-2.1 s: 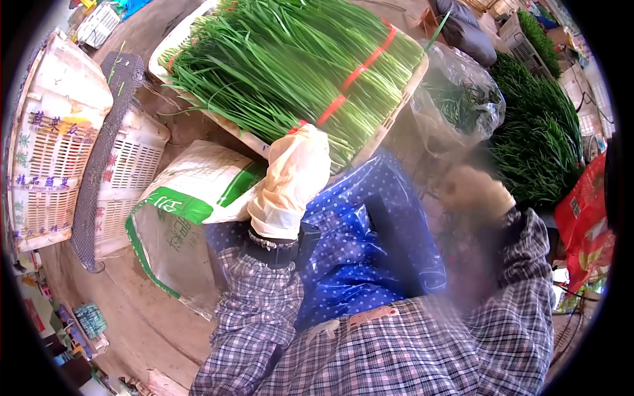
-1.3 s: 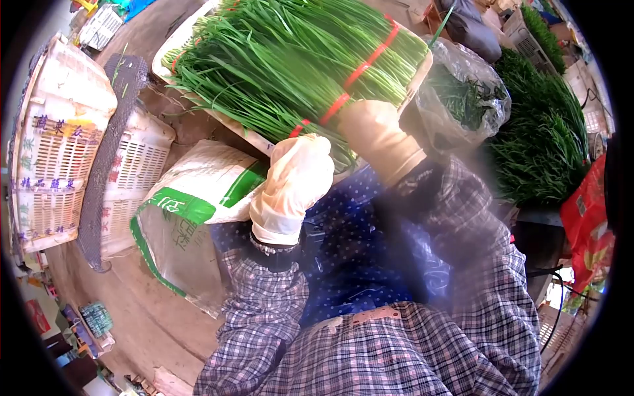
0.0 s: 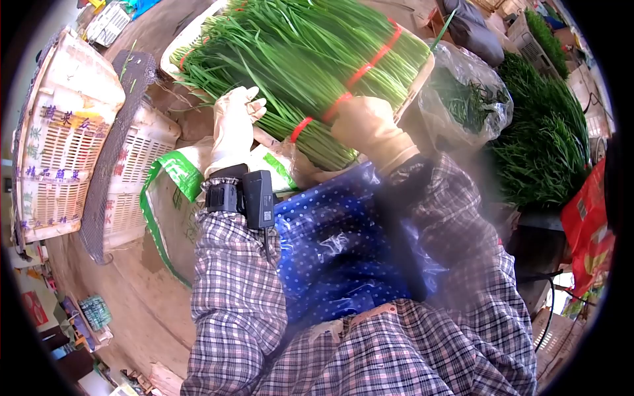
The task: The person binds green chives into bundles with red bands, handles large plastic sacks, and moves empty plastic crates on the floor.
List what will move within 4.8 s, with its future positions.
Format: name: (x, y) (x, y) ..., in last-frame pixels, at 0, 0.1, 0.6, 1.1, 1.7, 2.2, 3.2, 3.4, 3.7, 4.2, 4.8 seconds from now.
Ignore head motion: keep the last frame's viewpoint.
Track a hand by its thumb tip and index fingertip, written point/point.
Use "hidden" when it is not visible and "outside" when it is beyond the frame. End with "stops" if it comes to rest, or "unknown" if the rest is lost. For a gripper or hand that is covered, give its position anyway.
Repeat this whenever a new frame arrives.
white and green printed sack: (180, 198) (180, 198) (180, 198) (180, 198) (180, 198) (180, 198) (180, 198) (180, 198) (180, 198) (180, 198) (213, 196)
left hand: (238, 88)/(248, 90) (233, 88)/(244, 89) (259, 78)/(256, 75) (288, 77)/(282, 71) (309, 81)/(311, 81) (319, 107)/(320, 101) (314, 104)/(313, 97) (311, 103)/(311, 99) (313, 103)/(314, 94) (312, 113)/(318, 97) (190, 167)/(191, 151)
right hand: (342, 120)/(346, 118) (347, 122)/(352, 120) (345, 120)/(349, 124) (339, 119)/(345, 117) (476, 191)/(473, 184) (369, 124)/(372, 127) (367, 133)/(374, 130) (422, 165)/(425, 164) (468, 214)/(465, 209) (358, 127)/(358, 126) (410, 159)/(414, 155)

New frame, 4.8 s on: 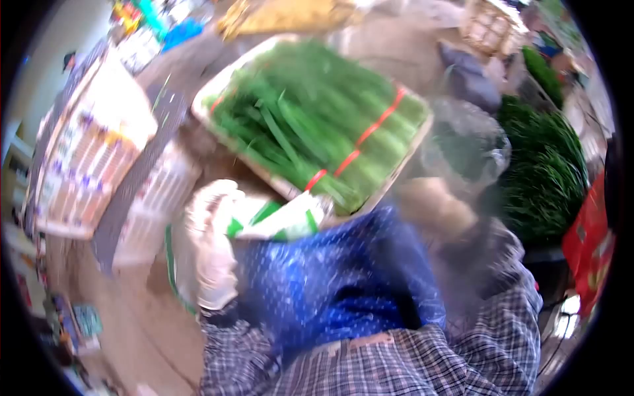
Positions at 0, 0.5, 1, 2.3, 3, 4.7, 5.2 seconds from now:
white and green printed sack: (248, 223) (226, 222) (221, 187) (299, 122) (304, 132) stops
left hand: (229, 201)/(230, 188) (165, 255)/(188, 247) (124, 241)/(128, 235) (215, 139)/(196, 141) (219, 159)/(220, 164) (277, 116)/(283, 84) (290, 124)/(271, 95)
right hand: (403, 207)/(407, 204) (297, 242)/(291, 199) (312, 172)/(305, 163) (438, 116)/(432, 112) (430, 113)/(436, 104) outside outside

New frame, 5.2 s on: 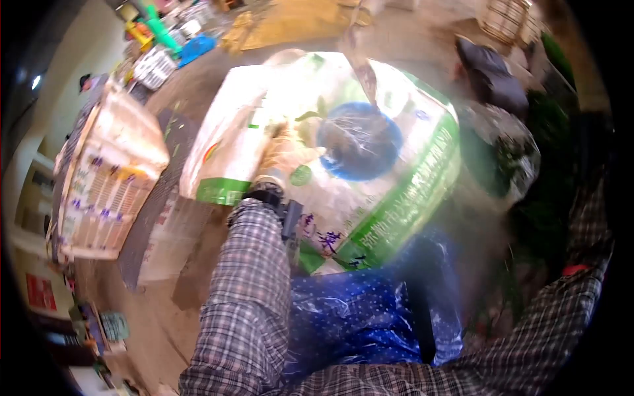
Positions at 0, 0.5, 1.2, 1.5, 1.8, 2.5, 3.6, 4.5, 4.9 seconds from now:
white and green printed sack: (332, 153) (331, 150) (327, 153) (336, 151) (326, 151) (333, 138) (343, 130) (349, 134) (353, 131)
dark elastic strap: hidden hidden hidden hidden hidden hidden (423, 186) (419, 171) (425, 174)
left hand: (315, 149)/(292, 117) (225, 165)/(200, 159) (202, 147)/(186, 135) (272, 150)/(253, 124) (405, 237)/(407, 206) (403, 246)/(418, 217) (407, 211)/(401, 212) (429, 193)/(434, 154) (448, 176)/(451, 155)

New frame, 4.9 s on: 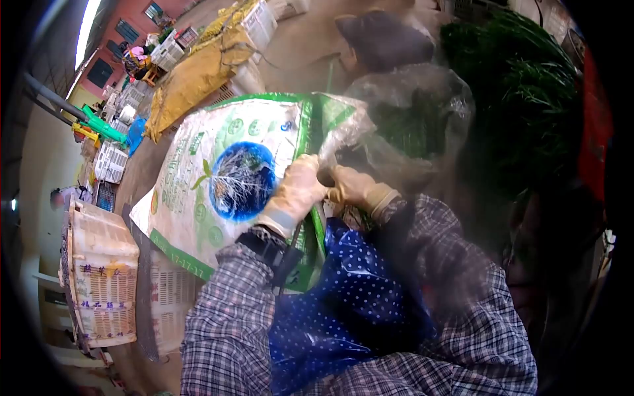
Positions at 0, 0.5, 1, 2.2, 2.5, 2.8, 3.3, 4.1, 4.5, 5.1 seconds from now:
white and green printed sack: (233, 183) (229, 183) (238, 176) (272, 204) (268, 206) (249, 191) (199, 187) stops
dark elastic strap: (327, 183) (328, 182) (329, 128) (269, 189) stops
left hand: (323, 186)/(321, 163) (330, 173)/(326, 154) (318, 147)/(319, 116) (226, 254)/(205, 227) (227, 251)/(212, 227) (186, 271)/(187, 265) (155, 243)/(175, 231) (138, 217)/(154, 205) (169, 157)/(178, 157) (162, 95)/(170, 94)
right hand: (319, 193)/(322, 174) (335, 192)/(346, 158) (343, 197)/(341, 192) (248, 185)/(244, 161) (239, 179)/(235, 159) (261, 180)/(255, 148) (575, 246)/(570, 251) (583, 151)/(578, 168) outside outside

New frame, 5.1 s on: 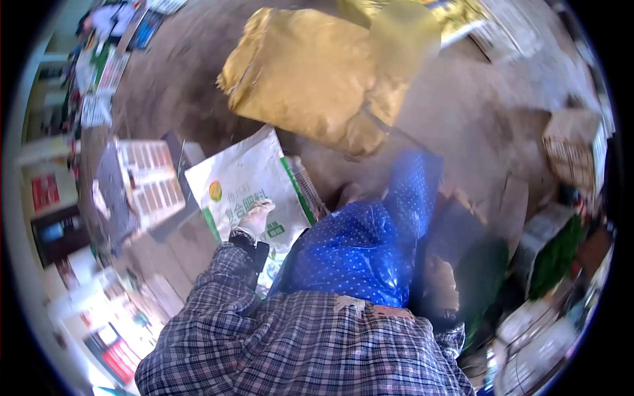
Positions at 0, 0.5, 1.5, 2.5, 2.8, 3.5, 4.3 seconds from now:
white and green printed sack: (250, 193) (250, 193) (238, 182) (227, 183) (220, 178) (237, 145) (237, 145)
dark elastic strap: hidden hidden hidden (228, 180) (231, 179) (255, 187) (255, 187)
left hand: (265, 216)/(273, 208) (286, 241)/(283, 238) (233, 163)/(230, 163) (242, 161)/(241, 161) (238, 178)/(230, 174) (232, 180)/(224, 178) (240, 163)/(246, 153)
right hand: (427, 260)/(431, 254) (343, 140)/(341, 139) (268, 139)/(276, 141) (259, 158)/(267, 157) (260, 160)/(267, 158) (280, 172)/(280, 171) (410, 165)/(407, 164)

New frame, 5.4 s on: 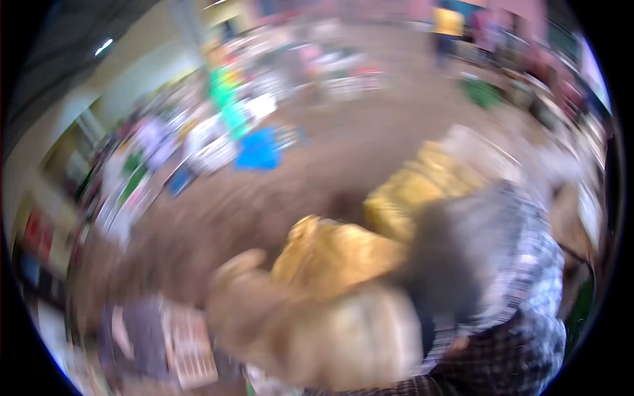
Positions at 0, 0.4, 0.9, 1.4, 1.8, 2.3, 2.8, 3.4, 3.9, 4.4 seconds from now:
left hand: (281, 354)/(288, 354) (326, 309)/(331, 311) (341, 303)/(343, 306) (307, 335)/(312, 337) (302, 347)/(300, 346) (319, 375)/(320, 372) outside outside outside outside
right hand: (270, 301)/(260, 292) (352, 287)/(347, 280) (382, 270)/(379, 262) (393, 281)/(392, 274) (421, 318)/(423, 314) (432, 345)/(433, 340) (446, 356)/(442, 350) (401, 394)/(395, 391) (384, 382)/(378, 376) (390, 362)/(383, 361)

